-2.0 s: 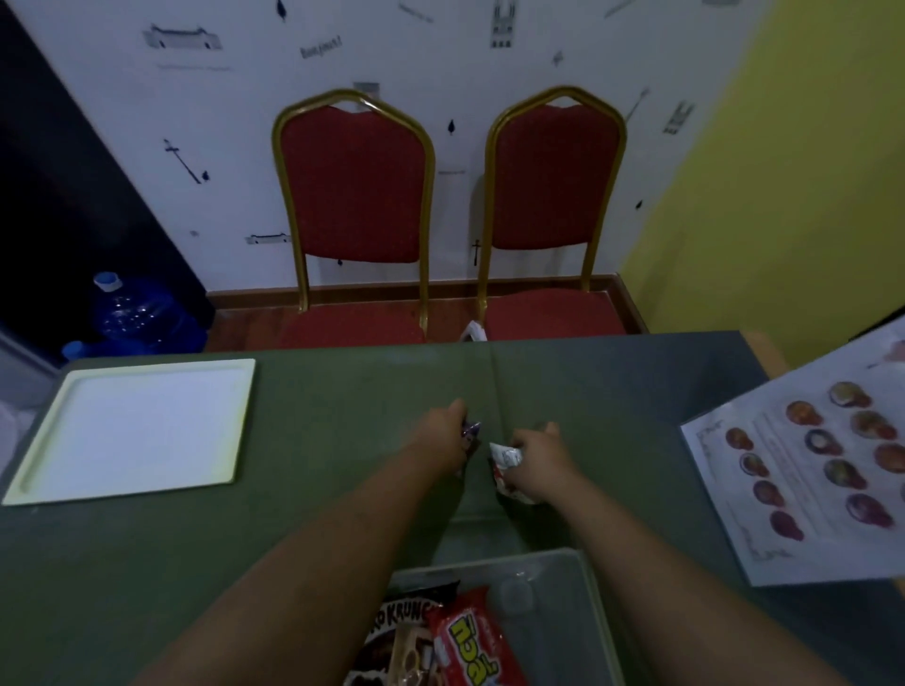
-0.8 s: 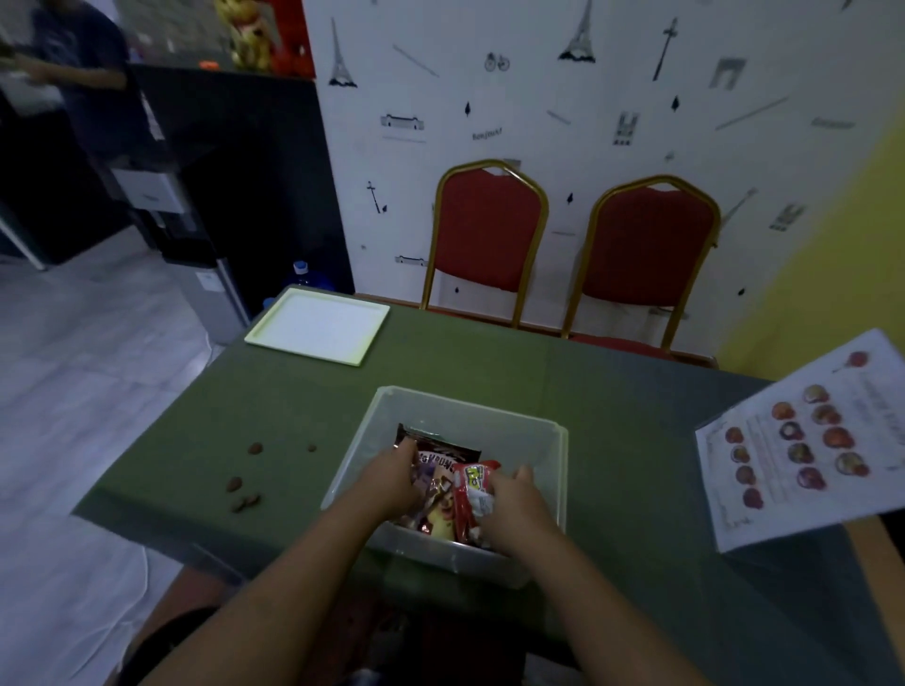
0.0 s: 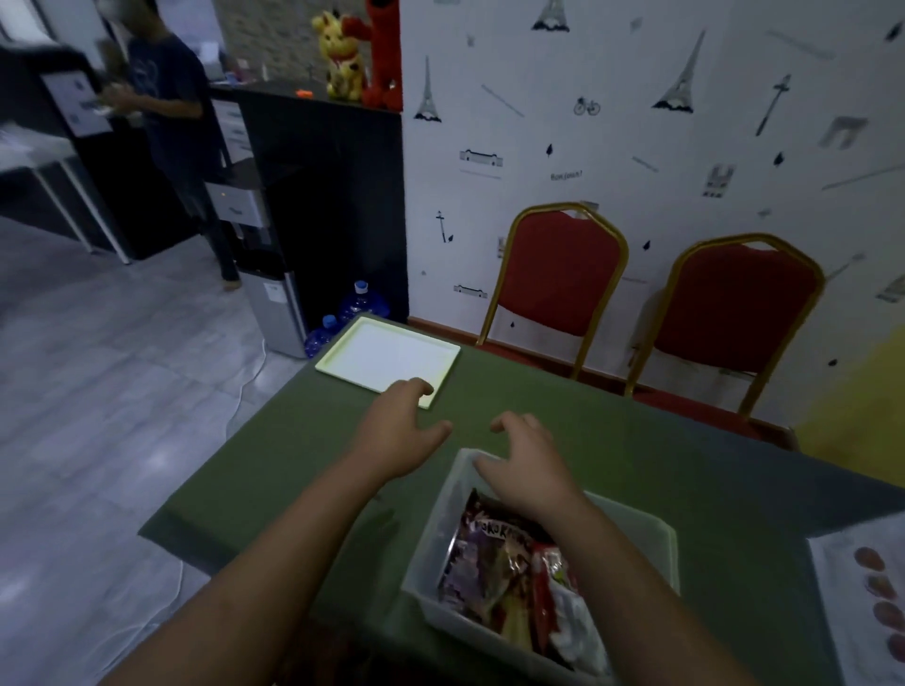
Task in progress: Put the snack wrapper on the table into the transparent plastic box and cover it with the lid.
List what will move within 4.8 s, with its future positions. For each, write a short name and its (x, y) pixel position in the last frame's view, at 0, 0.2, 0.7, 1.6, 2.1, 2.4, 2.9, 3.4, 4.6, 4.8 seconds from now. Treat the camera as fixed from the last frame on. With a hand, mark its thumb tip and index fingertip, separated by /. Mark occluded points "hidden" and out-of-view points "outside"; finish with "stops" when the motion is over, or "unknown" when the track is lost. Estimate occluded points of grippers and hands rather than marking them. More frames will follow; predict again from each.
white lid with pale yellow rim: (387, 359) (387, 359) (390, 360) (397, 369) (437, 346) (491, 394) (546, 530) (545, 555) (465, 403) (430, 363)
transparent plastic box: (542, 580) (542, 580) (542, 580) (542, 580) (542, 580) (542, 580) (542, 580) (542, 580) (451, 462) (420, 419)
left hand: (445, 415)/(424, 380) (392, 374)/(373, 345) (345, 346)/(333, 329) (353, 355)/(345, 351) (363, 335)/(362, 329) (417, 390)/(414, 385) (464, 535)/(460, 530) (461, 566)/(456, 559) (352, 379)/(364, 355) (328, 336)/(338, 318)
right hand: (472, 444)/(487, 418) (439, 403)/(454, 384) (409, 376)/(419, 369) (419, 378)/(421, 375) (474, 365)/(474, 361) (552, 441)/(551, 440) (647, 607)/(646, 614) (648, 656)/(651, 661) (536, 468)/(552, 433) (486, 407)/(503, 380)

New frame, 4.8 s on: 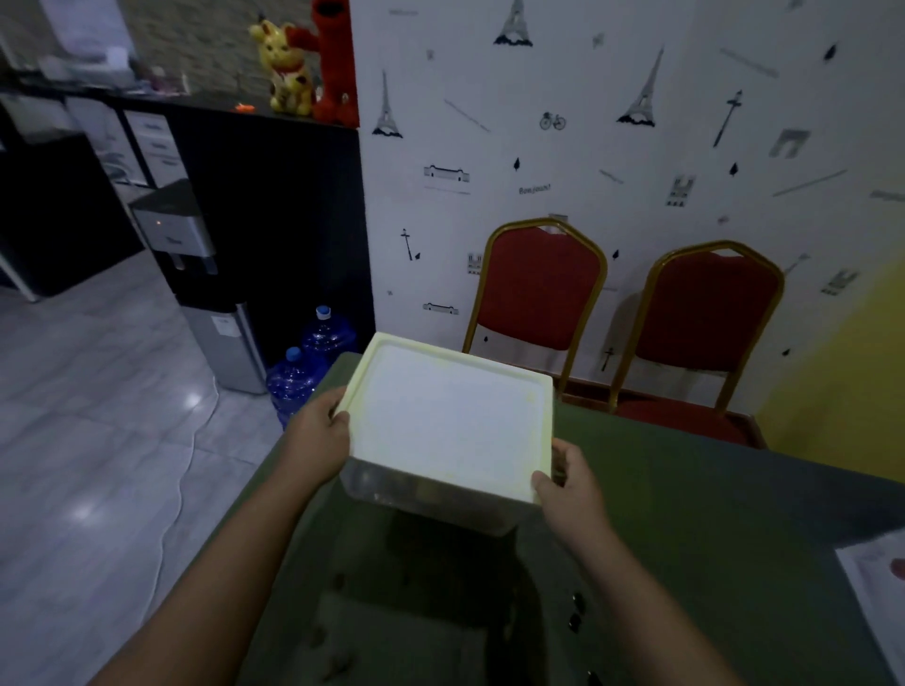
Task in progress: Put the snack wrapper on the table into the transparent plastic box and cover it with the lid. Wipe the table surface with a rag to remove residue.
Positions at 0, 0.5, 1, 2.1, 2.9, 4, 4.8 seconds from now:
white lid with pale yellow rim: (448, 416) (395, 361) (393, 364) hidden hidden hidden (397, 368)
transparent plastic box: (441, 478) (398, 414) (396, 418) hidden hidden hidden (398, 414)
left hand: (337, 405)/(344, 380) (316, 356)/(320, 341) (319, 362)/(318, 347) outside outside outside (669, 663)/(657, 619)
right hand: (532, 471)/(544, 435) (457, 404)/(469, 379) (451, 400)/(468, 380) outside outside outside outside/(674, 666)

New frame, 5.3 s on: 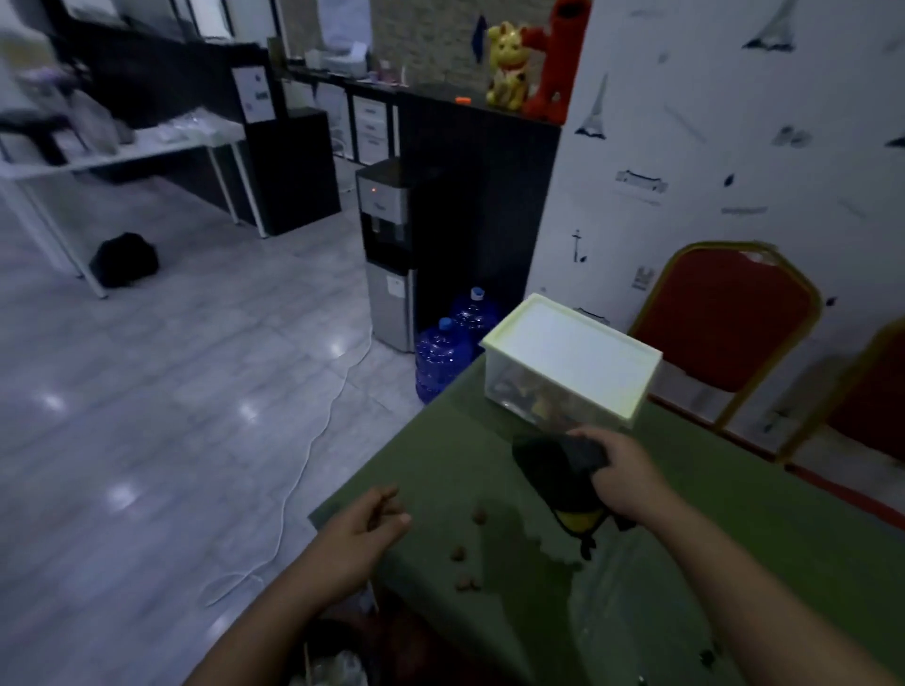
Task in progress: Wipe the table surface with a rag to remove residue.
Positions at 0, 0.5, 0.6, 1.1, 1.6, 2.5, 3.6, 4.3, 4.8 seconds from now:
dark gray and yellow rag: (566, 482) (520, 464) (521, 465) (528, 457) (528, 457) (528, 457) (528, 457) (528, 457) (515, 450)
black trash bin: (337, 659) (337, 659) (337, 659) (337, 659) (337, 659) outside outside outside outside
left hand: (405, 521)/(401, 490) (333, 554)/(337, 523) (337, 563)/(339, 532) (312, 569)/(305, 535) outside/(181, 675) outside outside outside outside
right hand: (602, 473)/(560, 444) (554, 510)/(511, 470) (556, 515)/(514, 474) (416, 499)/(393, 474) (289, 624)/(277, 611) (347, 670)/(361, 654) (290, 641)/(289, 618) (369, 622)/(356, 585) (499, 486)/(508, 448)

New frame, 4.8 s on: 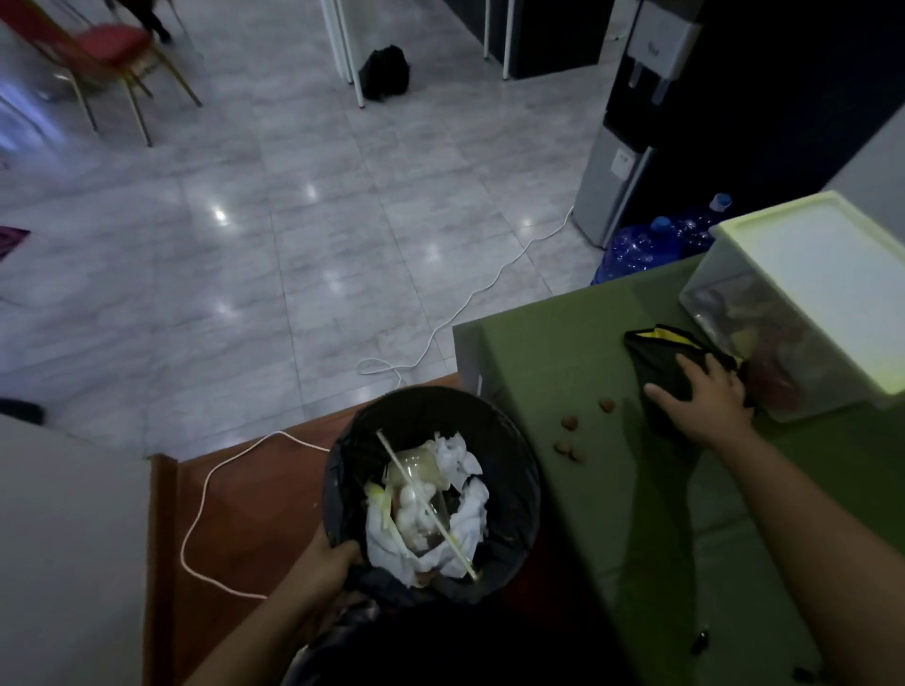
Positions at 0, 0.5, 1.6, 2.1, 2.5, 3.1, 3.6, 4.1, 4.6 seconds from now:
dark gray and yellow rag: (682, 373) (680, 366) (558, 430) (643, 417) (530, 493) (674, 455) (615, 474) (615, 472) (550, 497)
black trash bin: (431, 495) (437, 502) (471, 506) (469, 505) (472, 503) (481, 505) (480, 503) (459, 507) (462, 501)
left hand: (356, 561)/(370, 530) (367, 560)/(378, 524) (409, 545)/(424, 520) (417, 543)/(424, 505) (419, 542)/(426, 503) (427, 543)/(428, 503) (427, 541)/(427, 497) (408, 542)/(408, 500) (407, 534)/(408, 498)
right hand: (648, 390)/(680, 361) (676, 398)/(684, 384) (605, 435)/(575, 421) (620, 459)/(621, 447) (560, 514)/(546, 495) (627, 504)/(634, 473) (568, 533)/(580, 487) (553, 501)/(589, 459) (530, 519)/(523, 505)

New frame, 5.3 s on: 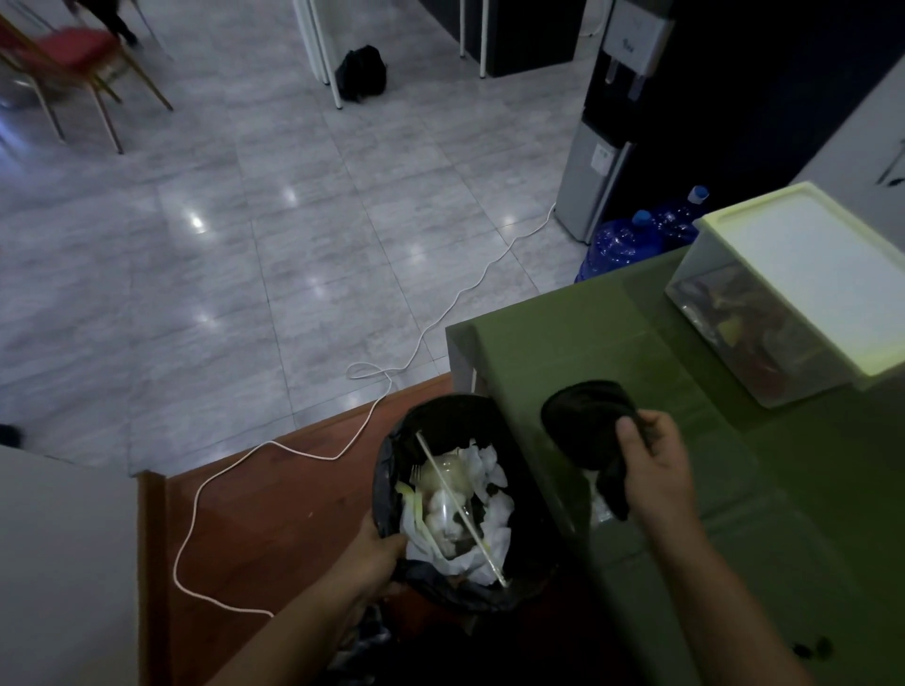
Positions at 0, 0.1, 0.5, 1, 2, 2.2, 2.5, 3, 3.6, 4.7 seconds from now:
dark gray and yellow rag: (597, 431) (653, 404) (626, 456) (625, 462) hidden hidden hidden hidden hidden (617, 461)
black trash bin: (465, 504) (465, 504) (466, 503) (451, 501) (394, 458) (392, 454) (394, 453) (414, 448) stops
left hand: (416, 542)/(410, 504) (416, 546)/(411, 505) (407, 549)/(407, 508) (388, 550)/(394, 508) (347, 508)/(351, 480) (346, 497)/(350, 473) (351, 488)/(351, 476) (373, 482)/(366, 473) (363, 457)/(359, 443) (493, 513)/(519, 458)
right hand: (630, 419)/(630, 419) (672, 405)/(675, 405) (580, 493)/(598, 447) (552, 488)/(547, 461) (454, 487)/(452, 478) (442, 487)/(437, 478) (434, 485)/(433, 477) (450, 478)/(452, 474) (422, 445)/(429, 437) (582, 488)/(626, 443)

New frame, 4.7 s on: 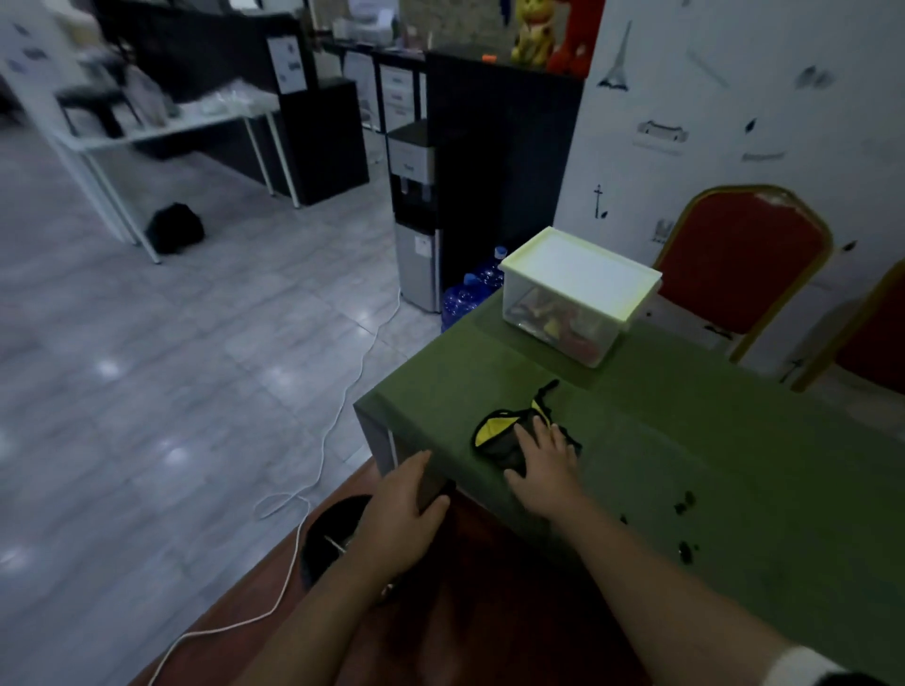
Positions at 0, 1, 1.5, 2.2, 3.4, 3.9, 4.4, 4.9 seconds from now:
dark gray and yellow rag: (519, 434) (531, 428) (530, 425) (796, 515) (710, 489) (647, 487) (642, 543) (704, 567)
left hand: (451, 495)/(452, 446) (498, 415)/(495, 386) (504, 402)/(503, 379) (631, 480)/(633, 460) (595, 492)/(599, 460) (594, 494)/(586, 483) (597, 490)/(599, 459) (596, 491)/(599, 459)
right hand: (506, 466)/(520, 421) (490, 469)/(507, 415) (522, 437)/(520, 426) (787, 535)/(793, 521) (687, 488)/(701, 479) (625, 503)/(632, 479) (631, 588)/(632, 538) (699, 600)/(702, 560)

